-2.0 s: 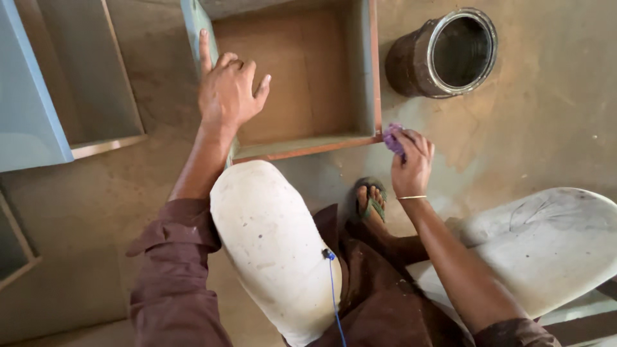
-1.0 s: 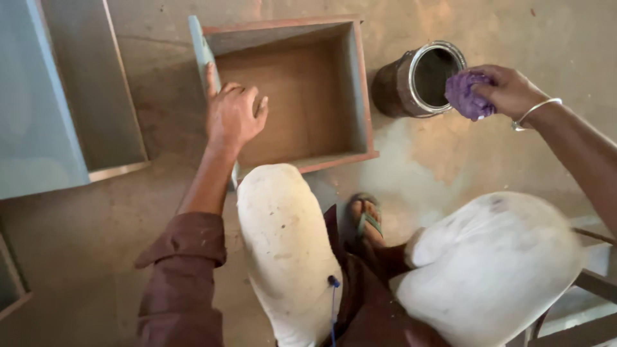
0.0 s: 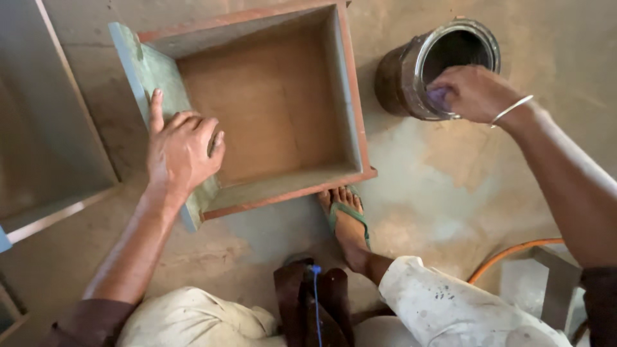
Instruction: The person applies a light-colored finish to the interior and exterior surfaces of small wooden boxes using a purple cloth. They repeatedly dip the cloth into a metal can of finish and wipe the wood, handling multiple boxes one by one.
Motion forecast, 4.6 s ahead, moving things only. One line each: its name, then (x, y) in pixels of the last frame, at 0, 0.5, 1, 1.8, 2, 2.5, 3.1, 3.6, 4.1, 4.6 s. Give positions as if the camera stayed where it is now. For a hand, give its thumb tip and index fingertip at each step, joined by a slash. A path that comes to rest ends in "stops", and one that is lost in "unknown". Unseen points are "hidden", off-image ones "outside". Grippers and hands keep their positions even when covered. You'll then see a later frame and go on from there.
purple cloth: (439, 96) (490, 125) (205, 79) (178, 83) (165, 50) (195, 194) (203, 208) (225, 171) (221, 178) (221, 180)
wooden drawer with blue front: (255, 111) (269, 104) (268, 93) (278, 89) (281, 96) (287, 102) (285, 102) (278, 99) (271, 98) (265, 101)
left hand: (219, 135)/(213, 127) (192, 111)/(174, 80) (129, 73)/(118, 53) (120, 71)/(143, 65) (125, 77)/(141, 75) (141, 80)/(142, 66) (132, 72)/(126, 56) (154, 73)/(125, 52) (164, 79)/(134, 51) (197, 84)/(182, 52)
right hand: (452, 96)/(433, 89) (464, 115)/(455, 114) (211, 69)/(203, 62) (193, 93)/(172, 60) (182, 68)/(166, 33) (206, 196)/(195, 168) (215, 210)/(209, 181) (227, 175)/(217, 174) (230, 177)/(216, 175) (227, 182)/(213, 182)

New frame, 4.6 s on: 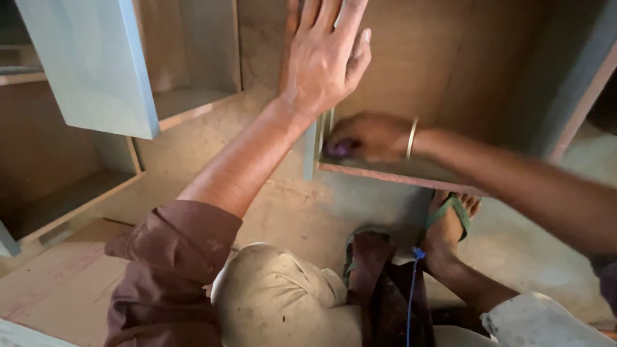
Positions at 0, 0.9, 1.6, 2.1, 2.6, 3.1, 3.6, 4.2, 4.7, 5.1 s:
purple cloth: (340, 147) (375, 135) (427, 155) (482, 177) (477, 187) (411, 151) (359, 140) (563, 228) outside outside
wooden drawer with blue front: (448, 75) (437, 74) (454, 82) (455, 86) (459, 83) (464, 80) (462, 86) (468, 86) (450, 78) (443, 79)
left hand: (365, 31)/outside (356, 31)/outside (372, 36)/(365, 33) (370, 37)/(361, 32) unknown
right hand: (347, 153)/(330, 147) (381, 144)/(368, 133) (474, 155)/(466, 152) (497, 187)/(503, 183) (480, 199)/(454, 185) (415, 155)/(389, 147) (385, 147)/(360, 146) (600, 236)/(558, 210) outside outside

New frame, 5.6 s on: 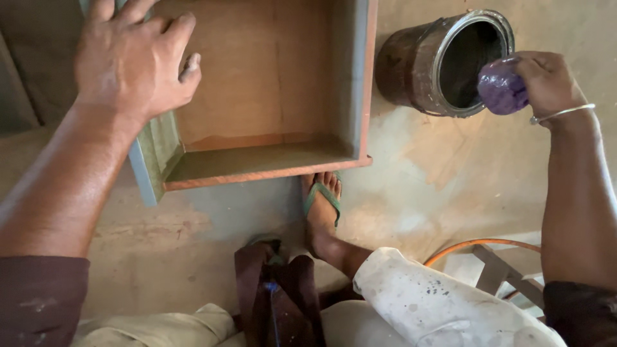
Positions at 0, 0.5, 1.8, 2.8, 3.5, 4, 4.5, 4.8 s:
purple cloth: (502, 87) (484, 73) hidden hidden hidden hidden hidden outside
wooden drawer with blue front: (249, 77) (251, 79) hidden hidden hidden (226, 85) stops
right hand: (515, 65)/(496, 64) (470, 82)/(473, 68) (346, 122)/(343, 118) (307, 48)/(310, 39) (323, 109)/(329, 103) (322, 5)/outside (318, 27)/(321, 11) (397, 4)/outside

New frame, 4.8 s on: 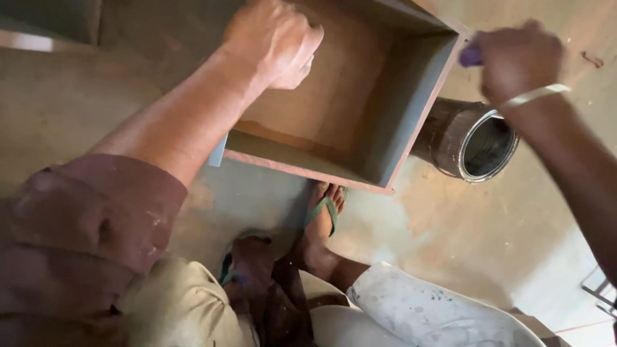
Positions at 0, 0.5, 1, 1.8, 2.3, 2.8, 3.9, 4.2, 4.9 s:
purple cloth: (471, 56) (475, 108) (477, 146) (259, 34) (259, 27) (237, 102) outside (319, 35) hidden
wooden drawer with blue front: (333, 82) (335, 76) (336, 76) (356, 69) (356, 69) (356, 77) (349, 80) (335, 72) (330, 70)
left hand: (302, 56)/(296, 46) (286, 59)/(275, 49) (287, 50)/(286, 30) outside (263, 4)/outside (267, 8)/outside (274, 11)/outside (266, 11)/outside (270, 15)/outside
right hand: (489, 72)/(482, 64) (468, 135)/(473, 128) (445, 176)/(443, 166) (264, 50)/(256, 33) (259, 40)/(252, 22) (238, 128)/(224, 127) (255, 17)/outside (317, 40)/(317, 34) (326, 47)/(333, 39)

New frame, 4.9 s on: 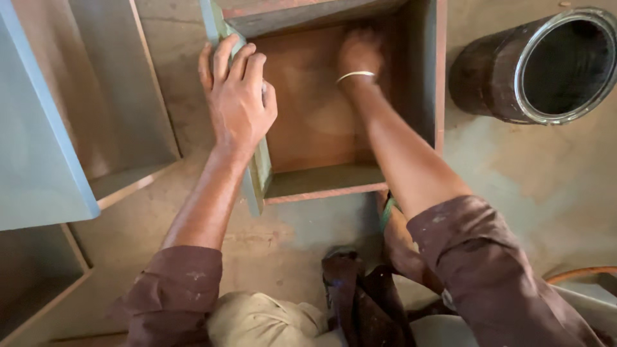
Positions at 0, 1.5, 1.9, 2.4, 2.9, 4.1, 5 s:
purple cloth: hidden (271, 163) (261, 94) (258, 81) (266, 173) outside outside
wooden drawer with blue front: (333, 96) (344, 95) (349, 100) (352, 106) (348, 106) (342, 114) (347, 113)
left hand: (258, 82)/(258, 59) (244, 75)/(229, 30) (242, 74)/(224, 32) (245, 79)/(228, 38) (218, 69)/(204, 39) (285, 106)/(287, 89) (284, 96)/(286, 82)
right hand: (352, 47)/(356, 33) (273, 162)/(266, 151) (252, 104)/(255, 97) (243, 93)/(248, 93) (273, 176)/(267, 159) (601, 48)/(609, 36) outside

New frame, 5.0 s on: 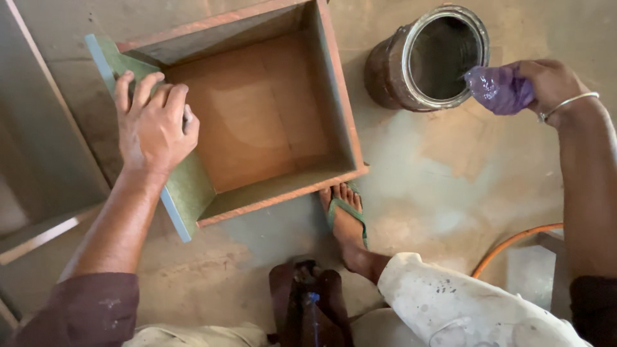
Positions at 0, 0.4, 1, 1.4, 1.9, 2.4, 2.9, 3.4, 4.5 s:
purple cloth: (498, 90) (491, 88) (444, 92) (330, 94) (266, 61) (249, 61) (212, 56) (206, 56) (312, 37)
wooden drawer with blue front: (246, 120) (244, 120) (247, 114) (250, 111) (247, 97) (247, 97) (250, 97) (248, 100) (244, 104)
left hand: (180, 108)/(179, 95) (181, 109)/(178, 99) (184, 104)/(180, 93) (161, 89)/(130, 46) (160, 86)/(131, 45) (160, 84)/(133, 41) (164, 85)/(144, 45) (160, 82)/(139, 44) (174, 71)/(144, 47)
right hand: (518, 65)/(506, 71) (501, 68)/(484, 57) (442, 99)/(441, 89) (339, 94)/(323, 77) (261, 56)/(271, 52) (259, 47)/(267, 51) (222, 44)/(230, 47) (201, 58)/(211, 49) (309, 37)/(328, 24)

